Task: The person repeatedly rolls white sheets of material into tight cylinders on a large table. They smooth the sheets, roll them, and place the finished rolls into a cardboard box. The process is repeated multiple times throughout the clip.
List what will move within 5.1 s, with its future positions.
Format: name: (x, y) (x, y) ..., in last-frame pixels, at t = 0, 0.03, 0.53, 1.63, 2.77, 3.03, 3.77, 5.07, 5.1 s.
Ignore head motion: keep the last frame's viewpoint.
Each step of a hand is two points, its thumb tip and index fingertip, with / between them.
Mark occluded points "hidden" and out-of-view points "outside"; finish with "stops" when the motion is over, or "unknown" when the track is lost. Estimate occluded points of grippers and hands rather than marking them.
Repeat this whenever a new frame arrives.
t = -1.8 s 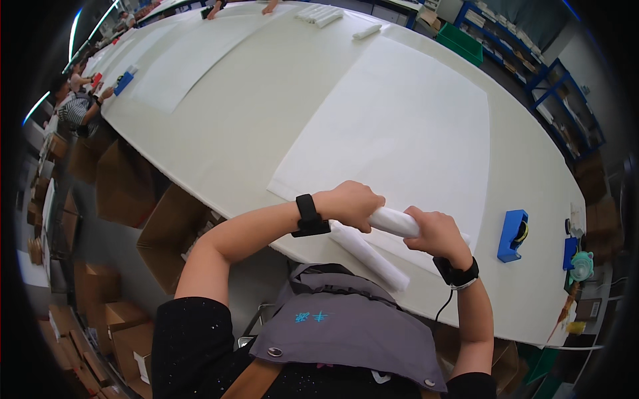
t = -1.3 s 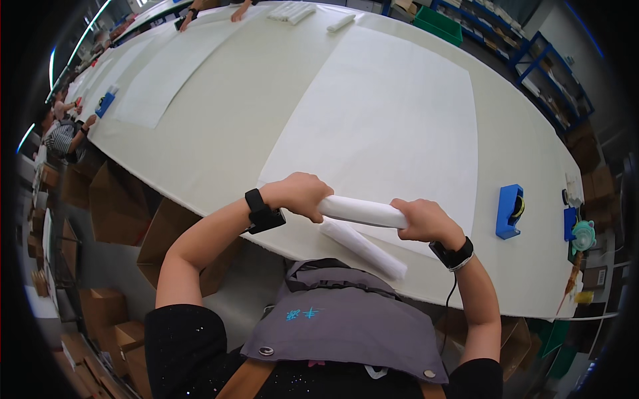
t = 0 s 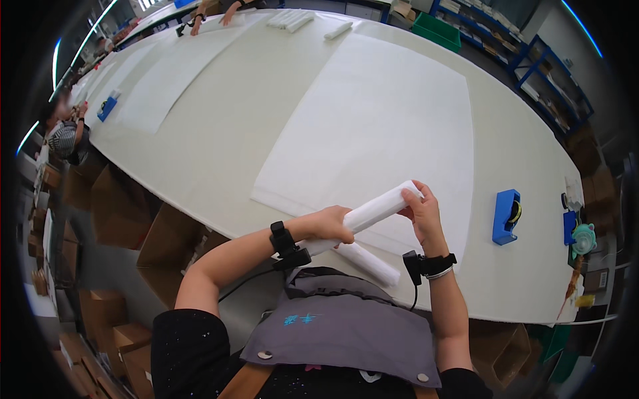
rolled white sheet: (363, 215) (363, 215) (362, 214) (360, 221) (381, 211) (380, 211) (385, 214) (362, 192) (363, 192)
blue tape dispenser: (506, 216) (506, 216) (506, 216) (500, 215) (494, 225) stops
left hand: (350, 240)/(354, 230) (349, 240)/(353, 229) (343, 238)/(342, 225) (347, 253)/(340, 242) (366, 246)/(357, 231) (366, 248)/(358, 234) (370, 248)/(362, 234) (345, 223)/(338, 209) (345, 224)/(338, 210)
right hand: (404, 188)/(407, 180) (405, 189)/(408, 181) (474, 224)/(469, 222) (499, 232)/(508, 231) (499, 241)/(495, 243) (496, 240)/(492, 241) (491, 253)/(497, 254) (358, 207)/(374, 202) (358, 207)/(374, 203)

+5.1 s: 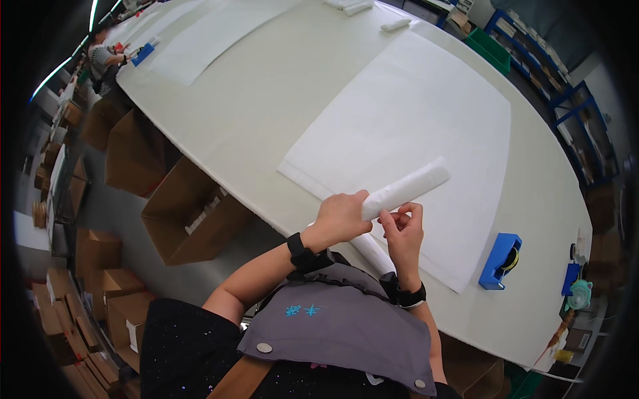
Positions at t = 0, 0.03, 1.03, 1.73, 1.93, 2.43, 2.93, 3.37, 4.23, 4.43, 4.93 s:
rolled white sheet: (389, 197) (390, 197) (378, 220) (393, 236) (387, 236) (448, 239) (507, 301) (514, 284) stops
left hand: (366, 224)/(361, 208) (365, 224)/(361, 209) (331, 208)/(340, 199) (362, 199)/(367, 191) (353, 197)/(356, 191) (340, 190)/(343, 189) (327, 188)/(330, 189) (329, 215)/(329, 208) (360, 220)/(369, 203) (370, 215)/(376, 209) (366, 202)/(366, 193)
right hand: (383, 211)/(398, 210) (382, 211)/(398, 211) (407, 248)/(408, 229) (433, 258)/(431, 253) (411, 274)/(421, 258) (436, 287)/(444, 278) (493, 323)/(494, 323) (492, 312)/(494, 312) (382, 225)/(387, 207) (386, 225)/(387, 214) (446, 244)/(443, 237)

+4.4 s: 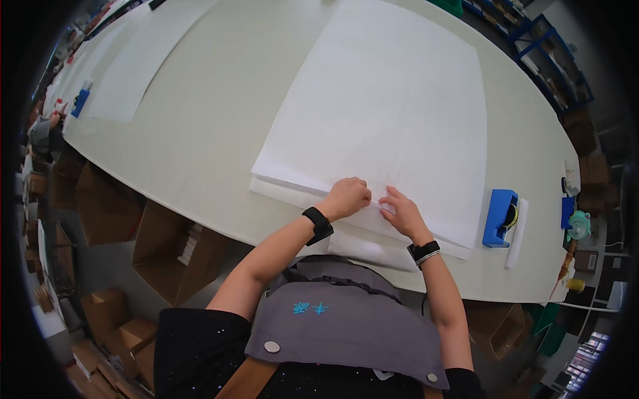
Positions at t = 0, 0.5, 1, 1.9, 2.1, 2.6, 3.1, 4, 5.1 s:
large white sheet: (382, 112) (384, 104) (385, 116) (394, 94) (388, 85) (394, 91) (391, 88) (396, 90) (396, 92)
left hand: (365, 206)/(369, 198) (357, 194)/(354, 185) (309, 178)/(307, 172) (316, 136)/(314, 129) (317, 124)/(313, 114) (309, 134)/(303, 125) (304, 133)/(299, 123) (318, 126)/(310, 111) (307, 121)/(303, 102)
right hand: (384, 212)/(382, 200) (447, 214)/(444, 207) (461, 234)/(462, 228) (465, 199)/(465, 192) (470, 180)/(470, 172) (469, 189)/(470, 187) (466, 186)/(465, 171) (469, 186)/(469, 178) (468, 186)/(469, 176)

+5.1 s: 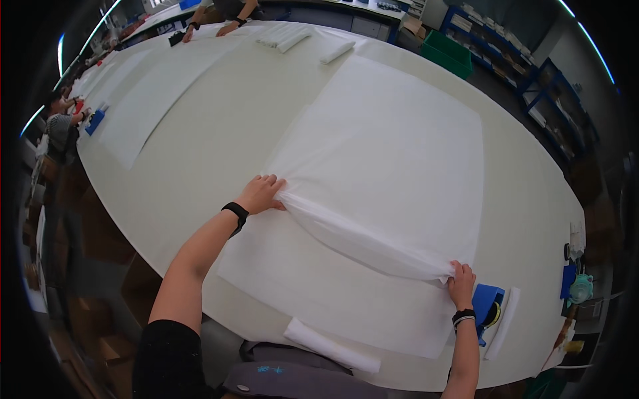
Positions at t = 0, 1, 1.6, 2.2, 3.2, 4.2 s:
large white sheet: (389, 170) (371, 190) (376, 189) (377, 181) (370, 192) (376, 186)
left hand: (282, 207)/(280, 186) (263, 226)/(261, 214) (259, 229)/(264, 218) (268, 205)/(266, 201) (268, 235)/(276, 224) (376, 264)/(376, 237)
right hand: (451, 279)/(453, 269) (449, 292)/(452, 285) (436, 297)/(442, 287) (448, 281)/(453, 278) (438, 296)/(444, 285) (439, 269)/(443, 266)

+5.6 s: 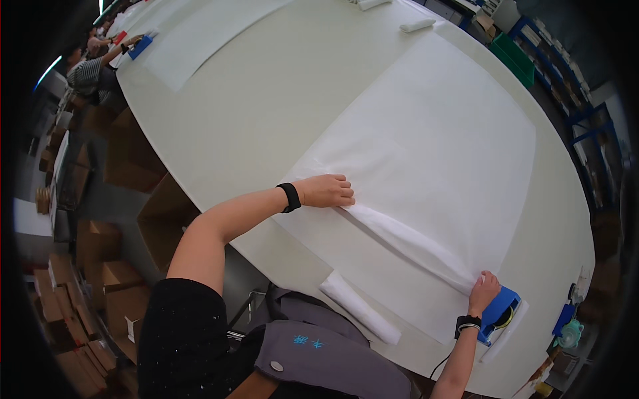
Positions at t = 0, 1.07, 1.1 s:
left hand: (343, 200)/(350, 201) (338, 184)/(334, 182) (342, 184)/(337, 180)
right hand: (479, 273)/(483, 274) (377, 199)/(384, 189) (373, 200)/(381, 189)

